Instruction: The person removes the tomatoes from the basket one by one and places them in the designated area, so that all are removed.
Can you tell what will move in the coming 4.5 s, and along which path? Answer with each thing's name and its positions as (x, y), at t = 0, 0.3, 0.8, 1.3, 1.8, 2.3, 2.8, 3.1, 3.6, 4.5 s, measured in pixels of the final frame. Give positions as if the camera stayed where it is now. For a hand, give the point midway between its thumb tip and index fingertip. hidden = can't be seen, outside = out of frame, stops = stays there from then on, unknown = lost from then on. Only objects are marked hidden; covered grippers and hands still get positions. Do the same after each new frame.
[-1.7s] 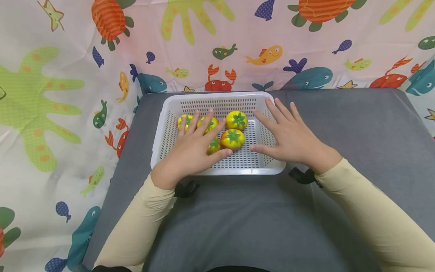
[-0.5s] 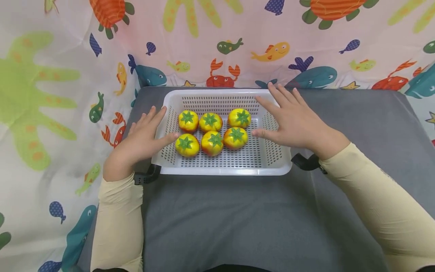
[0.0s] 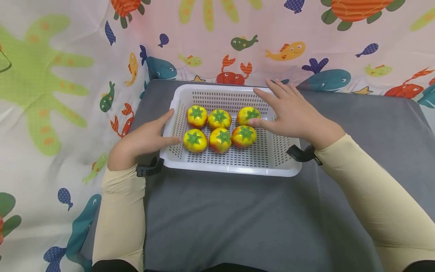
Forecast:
yellow tomato with green top: (249, 116) (249, 116) (249, 116) (247, 118) (247, 118) (250, 118) (254, 116) (256, 114) (265, 108) (296, 98)
right hand: (254, 107) (250, 110) (246, 114) (247, 120) (248, 121) (250, 121) (254, 119) (257, 118) (265, 112) (295, 100)

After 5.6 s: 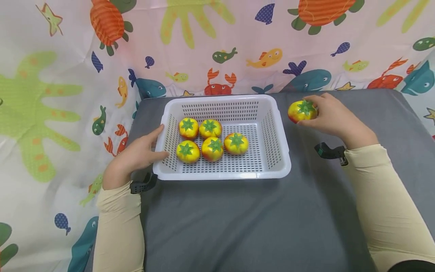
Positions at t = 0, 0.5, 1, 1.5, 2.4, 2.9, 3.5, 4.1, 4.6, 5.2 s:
yellow tomato with green top: (302, 112) (300, 120) (298, 125) stops
right hand: (301, 112) (298, 121) (298, 126) (297, 127) (299, 120) (295, 110) (278, 104) (255, 104) (244, 116) (235, 129)

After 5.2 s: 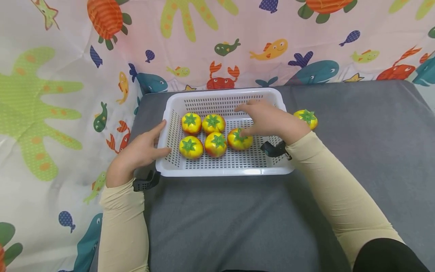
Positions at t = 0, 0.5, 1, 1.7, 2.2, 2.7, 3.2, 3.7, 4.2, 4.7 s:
yellow tomato with green top: (240, 139) (240, 139) (239, 139) (239, 139) (239, 137) (238, 129) (238, 122) (244, 118) (250, 114) (261, 108)
right hand: (239, 125) (238, 133) (239, 138) (239, 140) (238, 138) (236, 131) (237, 125) (243, 120) (248, 117) (261, 110)

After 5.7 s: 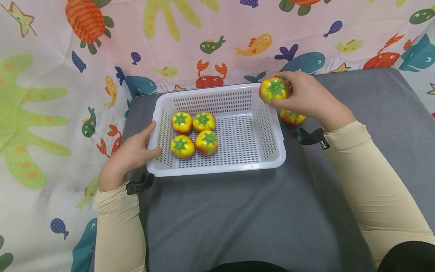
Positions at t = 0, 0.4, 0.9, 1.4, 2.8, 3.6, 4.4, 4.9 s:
yellow tomato with green top: (275, 91) (285, 91) (301, 93) (315, 94) (319, 110) stops
right hand: (272, 90) (284, 89) (298, 91) (313, 93) (318, 109) (319, 109) (325, 104) (325, 97)

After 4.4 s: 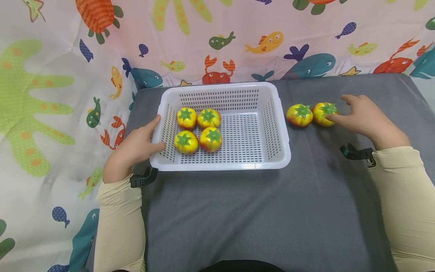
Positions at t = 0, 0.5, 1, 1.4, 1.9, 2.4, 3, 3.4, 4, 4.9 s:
right hand: (334, 107) (334, 100) (318, 91) (307, 89) (289, 89) (271, 90) (253, 91) (242, 95) (230, 97) (209, 101)

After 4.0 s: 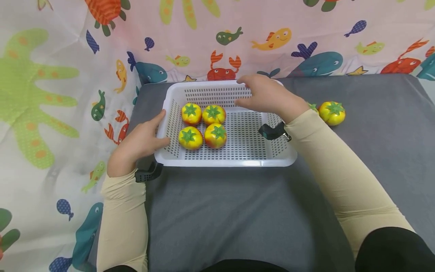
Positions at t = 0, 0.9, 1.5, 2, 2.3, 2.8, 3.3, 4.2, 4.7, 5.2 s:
right hand: (237, 94) (216, 97) (214, 100) (213, 103) (213, 106) (215, 110) (214, 113) (215, 116) (215, 116) (215, 111)

